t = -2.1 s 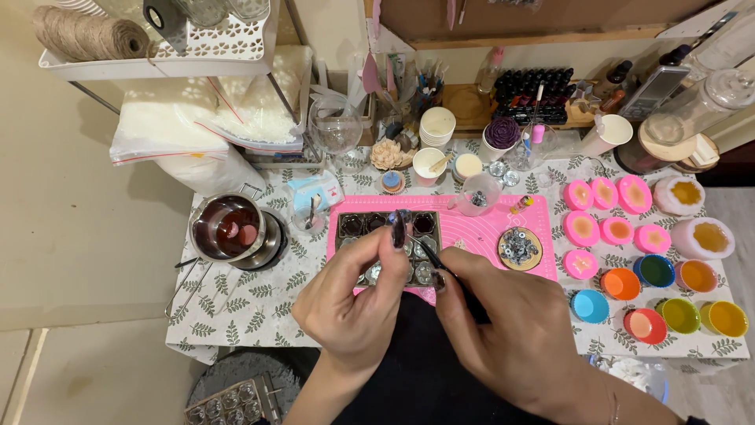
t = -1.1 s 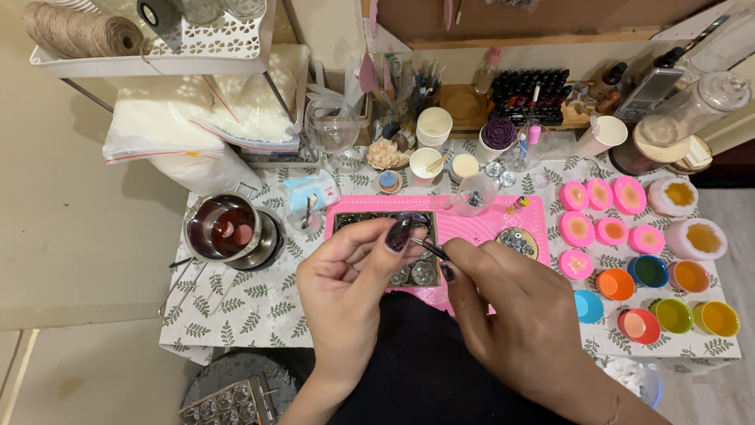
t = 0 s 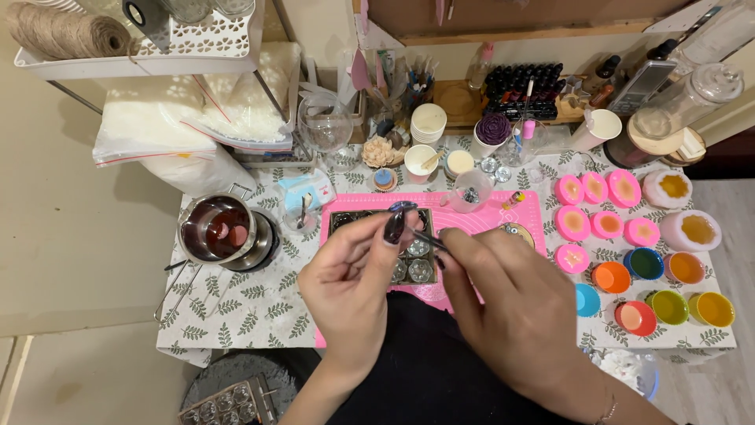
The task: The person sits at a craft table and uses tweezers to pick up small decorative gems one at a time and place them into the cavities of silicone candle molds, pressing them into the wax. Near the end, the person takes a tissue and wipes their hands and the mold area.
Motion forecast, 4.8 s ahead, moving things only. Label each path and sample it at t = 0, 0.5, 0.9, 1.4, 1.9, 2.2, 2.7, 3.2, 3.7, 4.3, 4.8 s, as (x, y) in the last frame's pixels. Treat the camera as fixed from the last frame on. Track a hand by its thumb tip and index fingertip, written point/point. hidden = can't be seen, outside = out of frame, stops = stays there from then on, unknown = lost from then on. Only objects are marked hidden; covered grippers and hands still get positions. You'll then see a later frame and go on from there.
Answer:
black tweezers: (436, 243) (437, 237) (435, 234) (443, 230) (448, 239) (463, 244) (471, 244) (478, 258) (497, 252) (464, 233) (479, 252)
small round metal wick tab: (406, 228) (407, 228) (406, 221) (411, 218) (406, 219) (414, 223) (423, 222) (438, 239) (433, 233) (434, 218) (442, 241)
left hand: (389, 234)/(392, 214) (393, 226)/(405, 209) (386, 220)/(403, 207) (395, 223)/(405, 210) (395, 222)/(404, 210) (400, 222)/(406, 210) (405, 224)/(407, 211) (425, 250)/(426, 229) (413, 240)/(429, 225) (409, 238)/(425, 214) (428, 259)/(426, 228)
right hand: (446, 255)/(453, 235) (458, 249)/(452, 227) (452, 249)/(451, 229) (454, 243)/(458, 220) (445, 247)/(452, 222) (453, 251)/(455, 231) (456, 250)/(461, 227) (473, 262)/(463, 248) (500, 265)/(492, 247) (472, 249)/(479, 229) (472, 262)/(459, 241)

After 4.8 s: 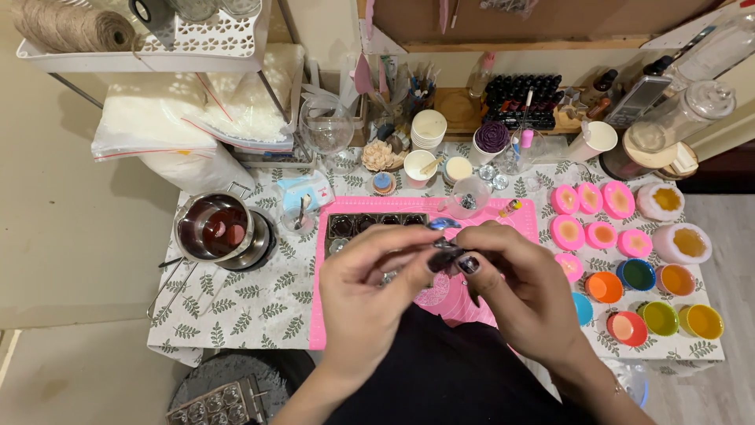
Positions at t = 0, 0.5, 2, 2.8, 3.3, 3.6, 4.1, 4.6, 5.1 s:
black tweezers: (478, 255) (456, 261) (500, 319) (458, 246) (456, 232) (485, 206) (437, 238) (453, 226) (458, 224)
small round metal wick tab: (442, 243) (470, 247) (473, 280) (438, 247) (439, 246) (418, 235) (409, 236) (419, 236) (430, 235)
left hand: (428, 261)/(426, 230) (463, 277)/(453, 235) (453, 266)/(453, 278) (434, 215)/(443, 243) (402, 204)/(459, 202) (396, 195)/(447, 179) (366, 190)/(430, 170) (402, 217)/(417, 203) (418, 231)/(414, 229)
right hand: (470, 265)/(458, 244) (472, 272)/(458, 244) (487, 283)/(454, 285) (465, 242)/(445, 248) (458, 204)/(445, 192) (498, 203)/(489, 189) (419, 243)/(420, 219) (429, 237)/(427, 230) (442, 226)/(432, 222)

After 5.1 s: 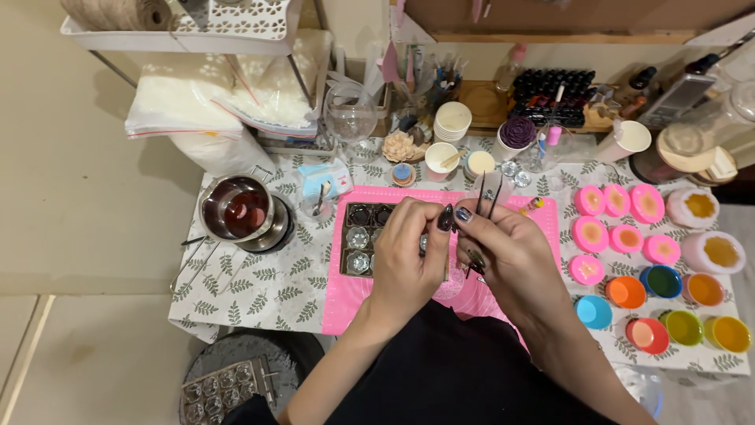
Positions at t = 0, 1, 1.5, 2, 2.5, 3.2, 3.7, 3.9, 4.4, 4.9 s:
black tweezers: (483, 215) (482, 287) (485, 292) (509, 299) (508, 289) (503, 282) (496, 267) (501, 272) (506, 275) hidden
small round metal wick tab: (454, 226) (458, 227) (461, 228) (463, 230) (465, 228) (464, 221) (468, 221) (464, 224) (471, 237) (474, 245)
left hand: (443, 220)/(438, 218) (450, 222)/(453, 241) (451, 225)/(461, 237) (452, 225)/(463, 240) (457, 228)/(470, 236) (459, 222)/(473, 232) (458, 218)/(461, 231) (457, 222)/(457, 234) (464, 229)/(466, 247) (471, 231)/(475, 254)
right hand: (466, 216)/(455, 212) (480, 250)/(471, 241) (482, 251)/(469, 241) (484, 253)/(466, 252) (485, 244)/(471, 248) (482, 238)/(470, 244) (491, 245)/(477, 239) (490, 247)/(477, 249) (493, 252)/(477, 255) (496, 250)/(479, 254)

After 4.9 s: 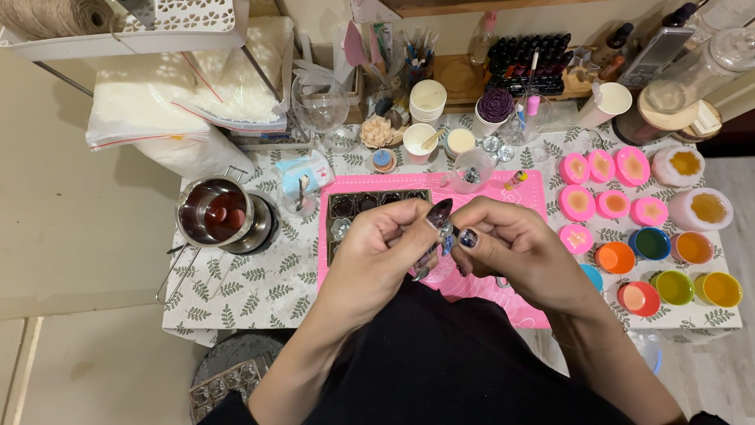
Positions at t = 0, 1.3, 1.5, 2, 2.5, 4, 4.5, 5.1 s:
small round metal wick tab: (445, 234) (455, 244) (458, 245) (453, 241) (449, 236) (447, 239) (454, 239) (452, 236)
left hand: (437, 220)/(444, 243) (441, 242)/(433, 242) (444, 245)/(441, 249) (443, 241)/(445, 243) (443, 238)/(444, 242) (435, 238)/(442, 236) (450, 264)/(450, 209) (451, 248)/(444, 218)
right hand: (469, 237)/(453, 241) (478, 245)/(463, 257) (480, 247)/(463, 255) (471, 244)/(458, 253) (466, 242)/(454, 246) (456, 240)/(443, 237) (456, 252)/(433, 232) (452, 254)/(434, 242)

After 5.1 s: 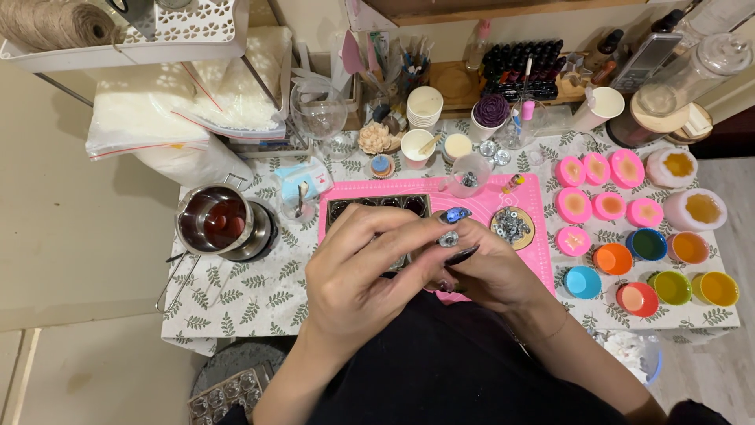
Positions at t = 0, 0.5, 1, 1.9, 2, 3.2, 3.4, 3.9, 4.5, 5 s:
black tweezers: (455, 270) (455, 273) (484, 229) (478, 228) (477, 228) (469, 224) (467, 225) (437, 212) (424, 213) (430, 201)
small round metal wick tab: (448, 238) (450, 239) (443, 238) (445, 244) (446, 244) (440, 230) (439, 220) (416, 205) (407, 206) (419, 195)
left hand: (446, 250)/(438, 220) (448, 249)/(437, 227) (439, 253)/(435, 221) (436, 260)/(442, 227) (437, 261)/(442, 228) (445, 261)/(436, 225) (431, 244)/(426, 210) (403, 211)/(419, 189) (387, 208)/(408, 189) (398, 206)/(410, 178)
right hand: (449, 257)/(431, 245) (461, 241)/(445, 223) (507, 230)/(498, 209) (503, 238)/(490, 214) (504, 241)/(491, 214) (490, 237)/(485, 219) (487, 229)/(485, 216) (451, 231)/(460, 208) (455, 223)/(439, 203) (457, 211)/(445, 191)

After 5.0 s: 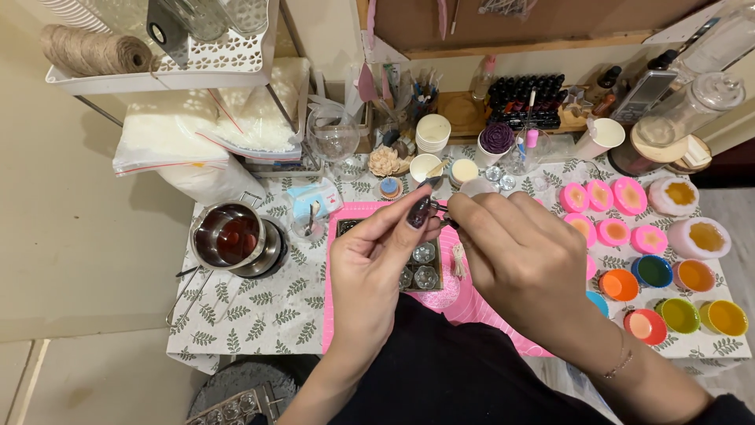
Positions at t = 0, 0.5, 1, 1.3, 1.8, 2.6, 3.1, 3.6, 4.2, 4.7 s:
small round metal wick tab: (431, 207) (429, 206) (424, 210) (420, 214) (419, 209) (416, 211) (420, 210) (418, 210) (418, 213) (425, 213)
left hand: (411, 216)/(422, 191) (412, 211)/(419, 195) (408, 212)/(423, 211) (401, 215)/(413, 225) (404, 213)/(413, 214) (398, 211)/(412, 217) (405, 213)/(415, 218) (402, 210)/(411, 216) (397, 212)/(407, 228) (403, 214)/(412, 230)
right hand: (466, 221)/(456, 202) (460, 220)/(455, 203) (461, 225)/(449, 209) (459, 232)/(442, 214) (461, 226)/(446, 207) (462, 224)/(445, 207) (460, 225)/(445, 207) (455, 219)/(448, 208) (460, 226)/(442, 209) (468, 224)/(451, 210)

